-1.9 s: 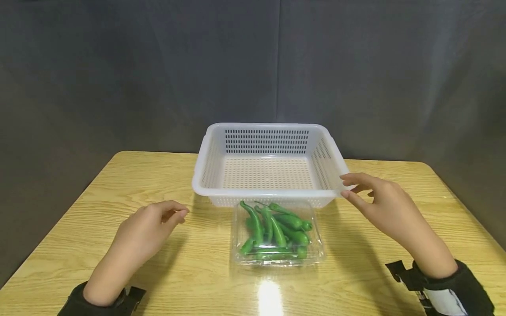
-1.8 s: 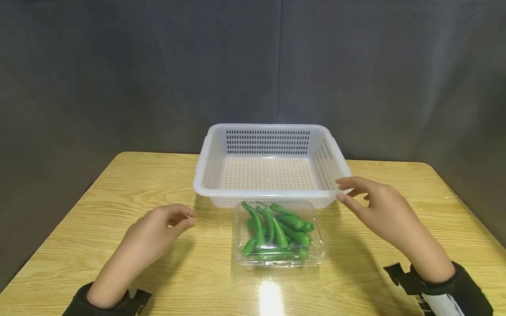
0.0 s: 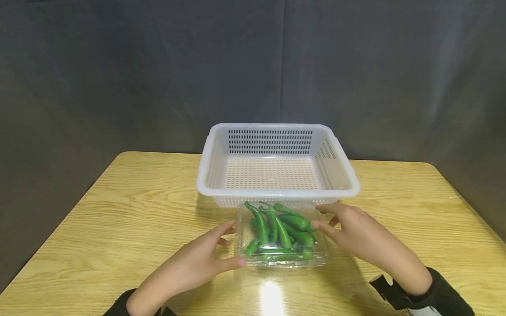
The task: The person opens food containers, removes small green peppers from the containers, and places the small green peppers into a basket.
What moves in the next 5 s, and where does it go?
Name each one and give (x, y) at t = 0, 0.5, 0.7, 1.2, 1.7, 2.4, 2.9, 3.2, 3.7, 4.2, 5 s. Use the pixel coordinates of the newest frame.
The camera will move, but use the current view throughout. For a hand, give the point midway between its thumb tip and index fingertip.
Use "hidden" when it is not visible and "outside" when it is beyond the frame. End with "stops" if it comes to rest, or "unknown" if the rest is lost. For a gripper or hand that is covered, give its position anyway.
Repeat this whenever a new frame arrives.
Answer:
left hand: (246, 234) (247, 234) (249, 237) (259, 243) (260, 245) (259, 239) (260, 242) (260, 245) (262, 247) stops

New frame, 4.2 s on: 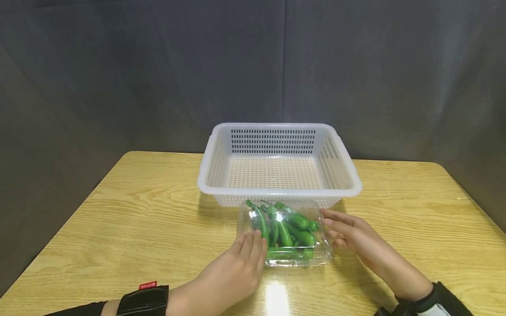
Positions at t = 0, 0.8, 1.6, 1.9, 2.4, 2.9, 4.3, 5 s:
left hand: (262, 247) (262, 247) (263, 238) (274, 237) (290, 241) (296, 240) (313, 242) (318, 243)

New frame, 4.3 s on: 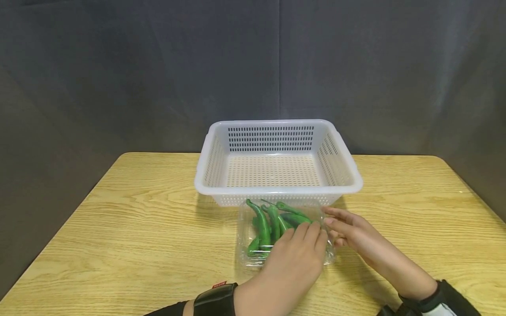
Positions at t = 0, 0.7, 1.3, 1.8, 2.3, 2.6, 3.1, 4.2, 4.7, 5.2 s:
left hand: (314, 241) (319, 242) (319, 244) (319, 242) (317, 242) (317, 243) (317, 242) (320, 235) (306, 231) (288, 219)
right hand: (320, 210) (321, 210) (320, 210) (320, 210) (320, 210) (320, 211) (320, 210) (323, 221) (320, 227) (324, 230)

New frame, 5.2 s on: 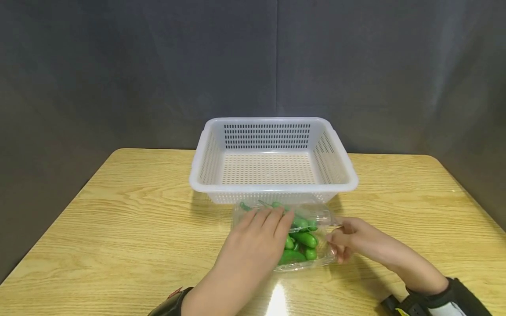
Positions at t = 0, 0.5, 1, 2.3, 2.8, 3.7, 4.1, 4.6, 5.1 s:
clear plastic clamshell container: (281, 235) (279, 245) (277, 252) (264, 260) (261, 260) (249, 257) (246, 251) (248, 248) (249, 247)
left hand: (283, 217) (279, 211) (272, 208) (226, 209) (204, 226) (184, 245) (178, 248) (186, 248) (190, 243)
right hand: (319, 228) (321, 227) (322, 226) (325, 223) (324, 219) (313, 216) (310, 211) (310, 207) (310, 206)

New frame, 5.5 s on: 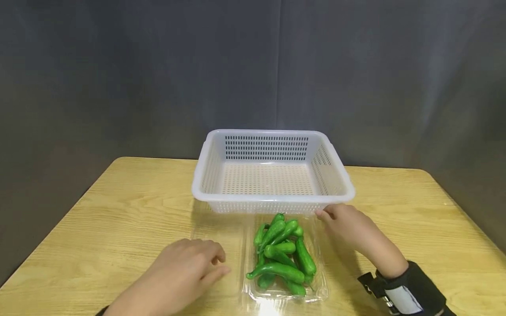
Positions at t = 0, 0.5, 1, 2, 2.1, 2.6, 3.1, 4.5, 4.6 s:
long curved green pepper: (277, 268) (277, 268) (277, 268) (277, 268) (280, 267) (279, 267) (281, 263) (278, 217) (278, 215)
left hand: (228, 260) (240, 289) (243, 284) (257, 267) stops
right hand: (315, 215) (313, 227) (300, 239) (286, 262) (286, 265) (284, 266) (286, 262) (282, 216) (281, 213)

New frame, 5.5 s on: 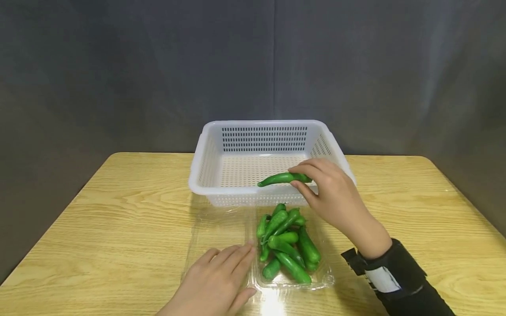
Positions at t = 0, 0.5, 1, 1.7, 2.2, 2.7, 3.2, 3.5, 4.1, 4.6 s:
long curved green pepper: (285, 177) (297, 171) (307, 170) (305, 173) (294, 185) stops
right hand: (290, 177) (301, 172) (311, 169) (309, 172) (309, 171) (298, 176) (286, 193) (279, 207) (276, 225) (278, 237)

